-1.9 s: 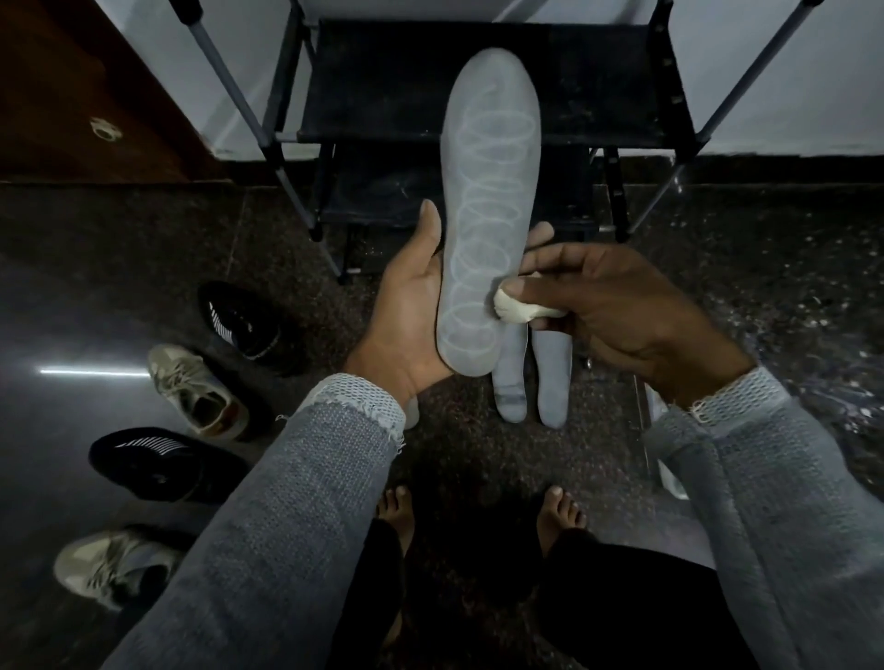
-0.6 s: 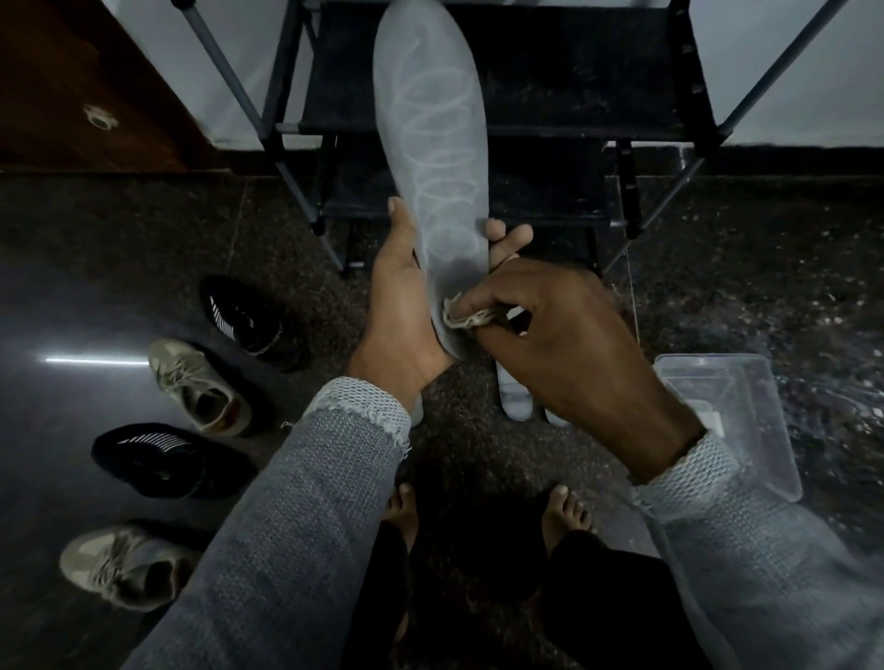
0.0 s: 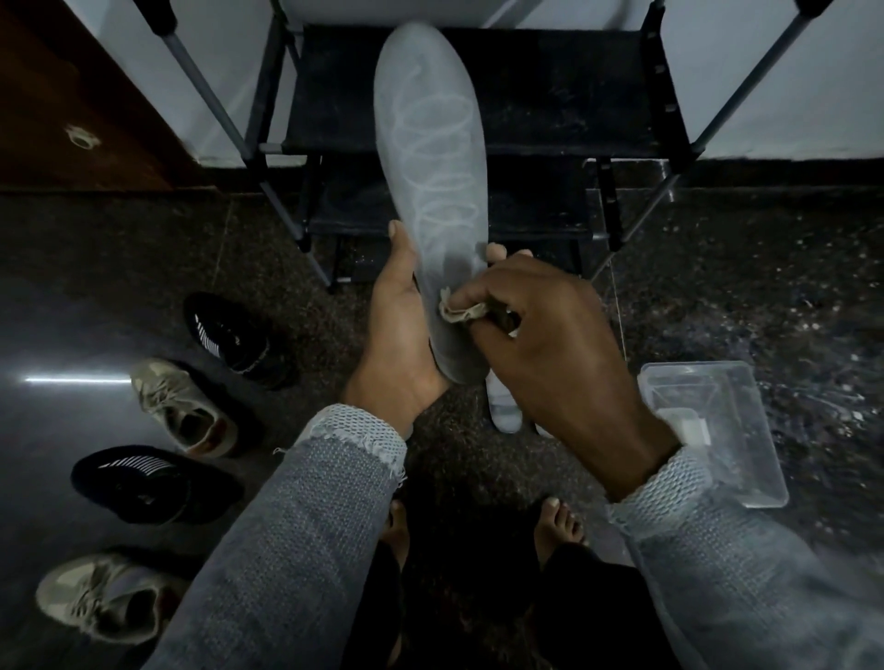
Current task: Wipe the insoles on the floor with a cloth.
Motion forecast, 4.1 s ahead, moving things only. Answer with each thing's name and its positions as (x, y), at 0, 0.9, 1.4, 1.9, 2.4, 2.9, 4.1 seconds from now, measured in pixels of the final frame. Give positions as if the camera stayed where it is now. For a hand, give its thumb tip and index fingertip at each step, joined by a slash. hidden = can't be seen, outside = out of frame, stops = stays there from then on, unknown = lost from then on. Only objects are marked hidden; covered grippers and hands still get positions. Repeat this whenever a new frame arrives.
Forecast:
grey insole: (442, 200) (432, 204) (438, 210) (444, 217) (431, 222) (422, 218) (449, 223)
small cream cloth: (460, 309) (458, 313) (445, 326) (442, 341) (437, 371) (435, 382) (479, 297)
left hand: (403, 221)/(516, 251) (399, 223)/(498, 243) (404, 222)/(505, 253) (418, 229)/(509, 262) (401, 230)/(486, 251) (390, 231)/(474, 246) (420, 235)/(486, 256)
right hand: (473, 310)/(454, 307) (468, 314)/(445, 308) (452, 322)/(432, 322) (446, 333)/(423, 334) (436, 365)/(415, 367) (444, 372)/(415, 376) (480, 288)/(468, 290)

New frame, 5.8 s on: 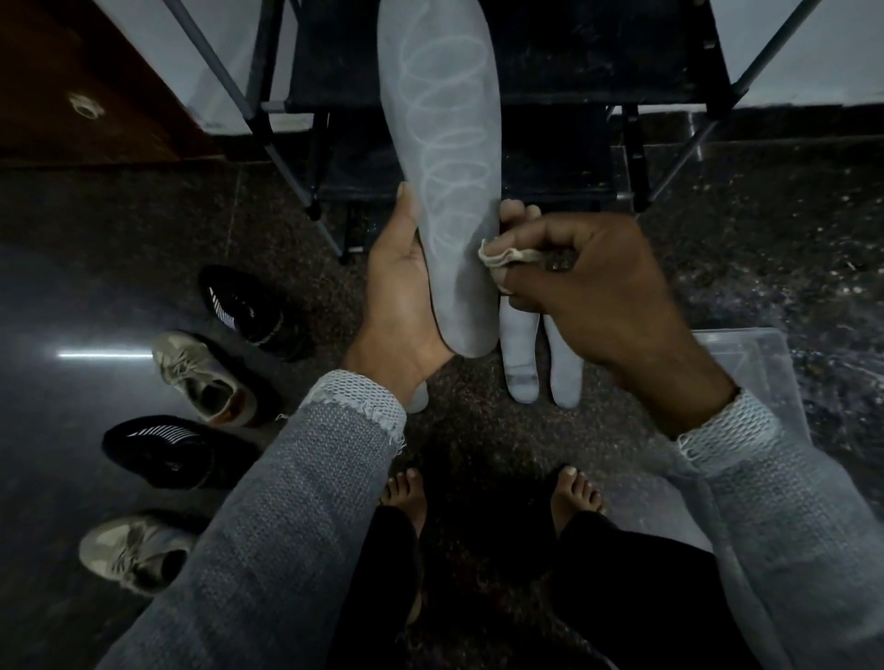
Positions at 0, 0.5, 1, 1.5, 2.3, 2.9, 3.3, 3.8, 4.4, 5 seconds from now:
grey insole: (452, 169) (455, 181) (458, 192) (461, 202) (474, 205) (470, 209) (480, 208) (483, 208) (475, 209) (457, 203)
small cream cloth: (503, 256) (493, 283) (476, 285) (471, 287) (461, 280) (460, 298) (470, 269) (476, 264) (462, 288) (510, 260)
right hand: (494, 265)/(485, 250) (479, 289)/(474, 278) (476, 277)/(468, 260) (471, 278)/(456, 274) (462, 273)/(443, 263) (455, 292)/(433, 285) (466, 261)/(450, 250) (473, 257)/(457, 248) (460, 279)/(441, 272) (499, 267)/(495, 251)

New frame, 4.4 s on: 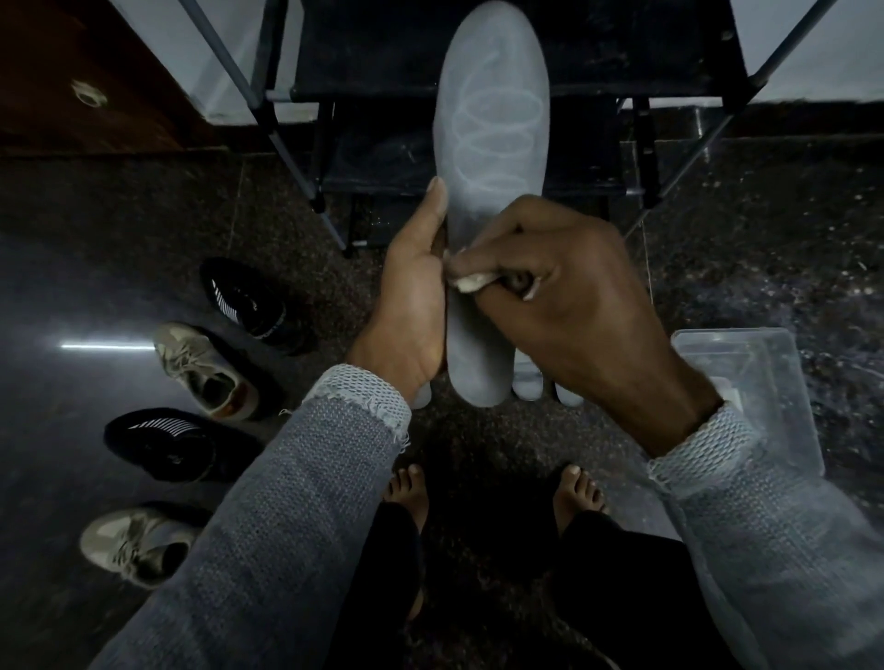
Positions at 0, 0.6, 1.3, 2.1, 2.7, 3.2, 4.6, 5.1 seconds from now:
grey insole: (486, 202) (469, 194) (464, 228) (472, 248) (480, 247) (478, 256) (505, 275) (496, 264)
small cream cloth: (472, 282) (522, 254) (499, 295) (489, 299) (492, 273) (469, 280) (499, 226) (560, 188)
left hand: (446, 186)/(521, 207) (434, 176)/(526, 194) (425, 175)/(531, 198) (436, 176)/(538, 195) (446, 182)/(546, 201) (446, 199)/(469, 220) (493, 210)/(540, 219) (448, 186)/(534, 204)
right hand: (471, 273)/(451, 266) (511, 261)/(507, 245) (487, 306)/(478, 292) (485, 300)/(470, 295) (488, 275)/(476, 264) (468, 277)/(454, 264) (505, 224)/(491, 207) (553, 188)/(550, 172)

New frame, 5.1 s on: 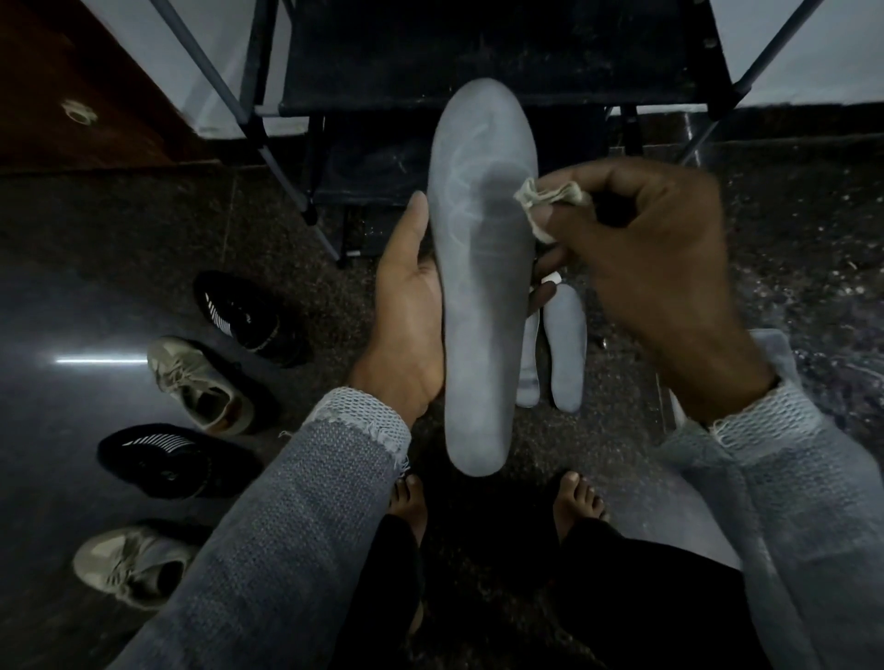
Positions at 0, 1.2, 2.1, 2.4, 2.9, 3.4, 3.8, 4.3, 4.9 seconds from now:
grey insole: (485, 276) (496, 299) (498, 310) (491, 314) (486, 313) (487, 314) (488, 307) (462, 292) (458, 302)
small cream cloth: (546, 200) (520, 241) (488, 233) (476, 262) (465, 266) (471, 259) (482, 248) (466, 311) (494, 299)
left hand: (434, 199)/(521, 216) (451, 215)/(527, 234) (459, 223)/(526, 239) (459, 221)/(539, 244) (451, 220)/(526, 245) (448, 223)/(514, 241) (448, 217)/(530, 235) (381, 203)/(500, 226) (386, 192)/(508, 206)
right hand: (539, 200)/(535, 185) (517, 241)/(505, 230) (496, 231)/(482, 209) (471, 260)/(460, 242) (462, 269)/(448, 250) (474, 260)/(455, 246) (493, 237)/(467, 230) (468, 314)/(447, 301) (488, 310)/(479, 292)

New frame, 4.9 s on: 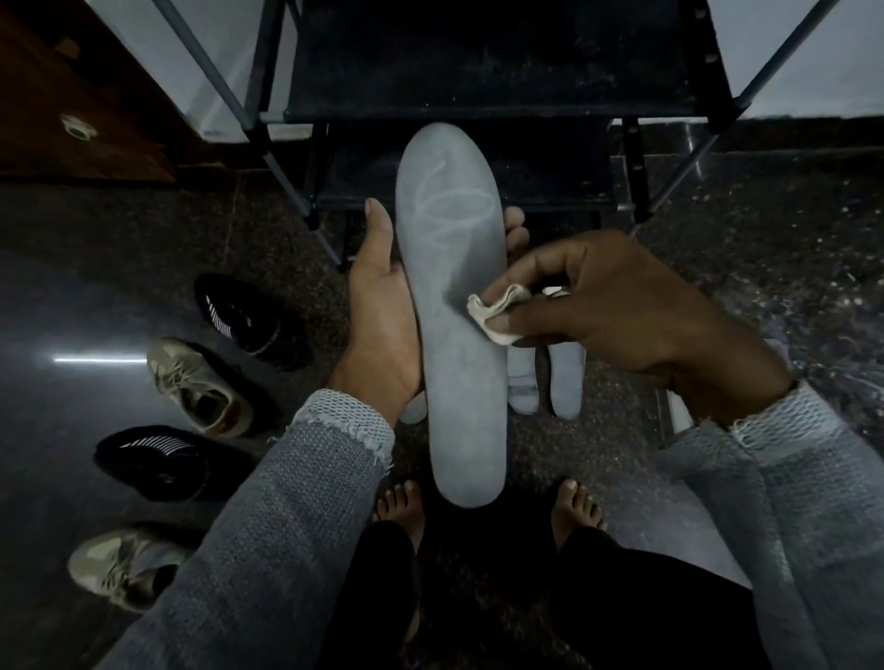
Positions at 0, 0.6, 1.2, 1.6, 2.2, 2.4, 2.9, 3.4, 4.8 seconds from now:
grey insole: (460, 312) (469, 348) (484, 366) (480, 366) (492, 375) (487, 377) (486, 380) (479, 382) (486, 377)
small cream cloth: (496, 311) (500, 307) (532, 236) (514, 253) (553, 211) (515, 228) (524, 224) (496, 250) (535, 217)
left hand: (390, 203)/(511, 218) (433, 221)/(527, 242) (461, 227)/(532, 258) (459, 232)/(531, 263) (485, 242)/(552, 274) (485, 240)/(538, 255) (480, 242)/(548, 269) (450, 219)/(537, 256) (479, 239)/(541, 262)
right hand: (490, 322)/(481, 303) (499, 303)/(486, 300) (541, 234)/(521, 229) (515, 252)/(498, 245) (555, 203)/(544, 198) (519, 232)/(504, 216) (532, 225)/(513, 215) (506, 248)/(485, 235) (548, 216)/(529, 203)

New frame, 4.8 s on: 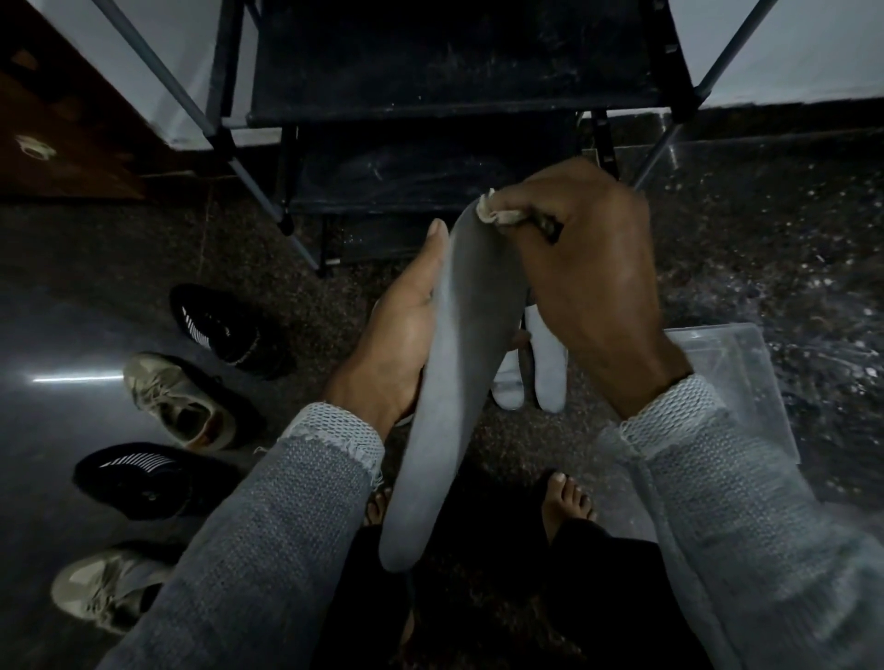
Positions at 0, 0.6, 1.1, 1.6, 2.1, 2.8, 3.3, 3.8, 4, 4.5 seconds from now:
grey insole: (459, 376) (457, 379) (462, 379) (458, 374) (449, 370) (450, 378) (453, 386) (452, 389) (451, 391) (436, 379)
small cream cloth: (497, 213) (498, 228) (507, 229) (491, 248) (473, 269) (469, 244) (479, 226) (469, 234) (478, 226) (431, 292)
left hand: (444, 238)/(507, 257) (429, 231)/(500, 259) (436, 229)/(506, 260) (407, 224)/(489, 255) (397, 225)/(484, 252) (422, 231)/(494, 260) (432, 230)/(505, 260) (431, 227)/(511, 253) (439, 234)/(513, 260) (394, 224)/(479, 249)
right hand: (510, 212)/(491, 200) (516, 222)/(489, 219) (522, 223)/(497, 216) (495, 245)/(477, 236) (474, 269)/(457, 263) (479, 246)/(458, 237) (485, 232)/(469, 213) (479, 235)/(460, 221) (488, 222)/(469, 214) (428, 299)/(415, 289)

